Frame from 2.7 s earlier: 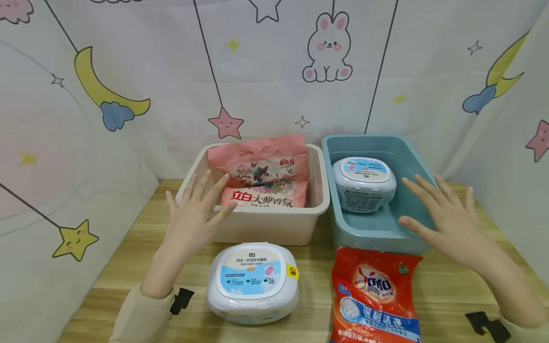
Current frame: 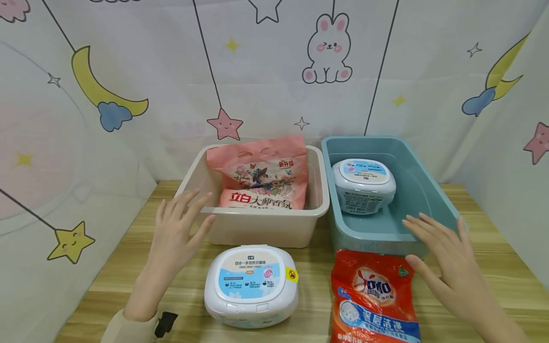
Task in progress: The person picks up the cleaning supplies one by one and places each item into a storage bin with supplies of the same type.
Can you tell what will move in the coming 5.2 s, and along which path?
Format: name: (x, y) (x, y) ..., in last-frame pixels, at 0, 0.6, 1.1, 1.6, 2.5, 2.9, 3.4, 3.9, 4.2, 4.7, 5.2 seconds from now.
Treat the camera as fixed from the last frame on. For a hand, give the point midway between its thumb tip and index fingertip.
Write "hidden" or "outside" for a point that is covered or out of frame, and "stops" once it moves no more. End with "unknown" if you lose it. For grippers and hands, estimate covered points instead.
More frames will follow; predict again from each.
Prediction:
right hand: (397, 237) (395, 248) (394, 259) (393, 268) (391, 290) (386, 295) (379, 299) (372, 306) (370, 310) (370, 324) (368, 329)

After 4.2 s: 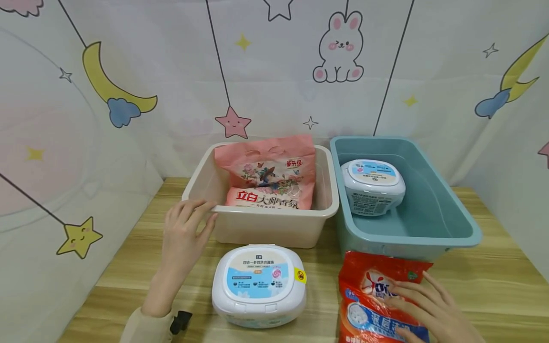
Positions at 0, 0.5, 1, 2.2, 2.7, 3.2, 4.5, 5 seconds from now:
right hand: (378, 313) (378, 327) (376, 333) (378, 337) (375, 337) stops

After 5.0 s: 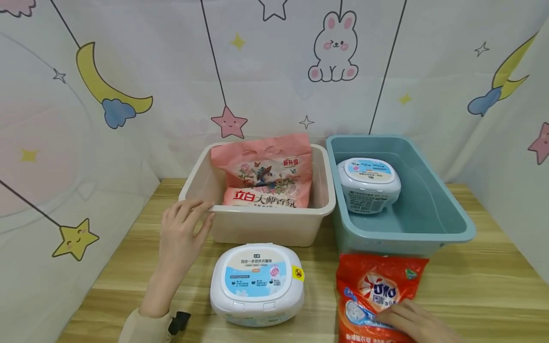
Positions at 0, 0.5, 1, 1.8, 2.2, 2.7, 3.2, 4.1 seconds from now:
right hand: (371, 331) (371, 335) (371, 337) (371, 342) (371, 342) (371, 341) (371, 342) outside

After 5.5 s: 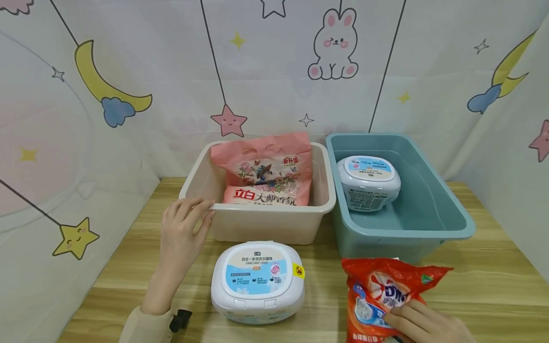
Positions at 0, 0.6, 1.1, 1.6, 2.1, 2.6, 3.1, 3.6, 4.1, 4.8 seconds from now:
red OMO detergent bag: (389, 303) (390, 302) (394, 301) (395, 297) (392, 296) (390, 294) (388, 292) (387, 287) (388, 282) (394, 277)
right hand: (374, 336) (376, 337) (380, 337) (381, 332) (380, 332) (380, 333) (382, 328) (383, 325) (383, 325) (389, 322)

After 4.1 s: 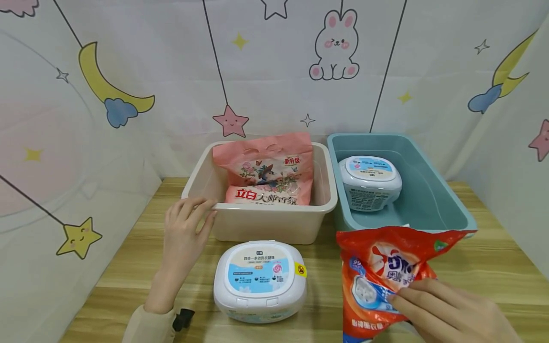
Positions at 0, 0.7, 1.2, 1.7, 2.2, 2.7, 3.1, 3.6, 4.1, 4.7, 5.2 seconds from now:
red OMO detergent bag: (390, 280) (396, 275) (394, 266) (387, 254) (379, 242) (377, 230) (375, 221) (369, 210) (362, 198) (351, 190) (343, 179)
right hand: (386, 323) (391, 320) (391, 310) (385, 297) (381, 280) (381, 263) (380, 252) (375, 242) (365, 226) (353, 215) (343, 203)

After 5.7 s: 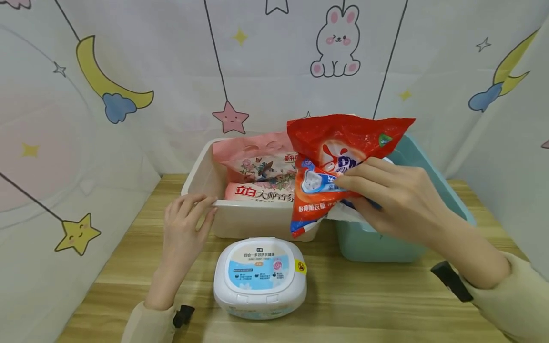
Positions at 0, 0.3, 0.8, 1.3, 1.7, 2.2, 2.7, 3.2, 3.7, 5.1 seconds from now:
red OMO detergent bag: (337, 171) (329, 164) (314, 153) (307, 148) (299, 143) (286, 144) (285, 146) (281, 150) (282, 152) (290, 171)
right hand: (335, 192) (326, 185) (313, 171) (303, 166) (292, 157) (278, 160) (278, 160) (274, 162) (273, 162) (280, 184)

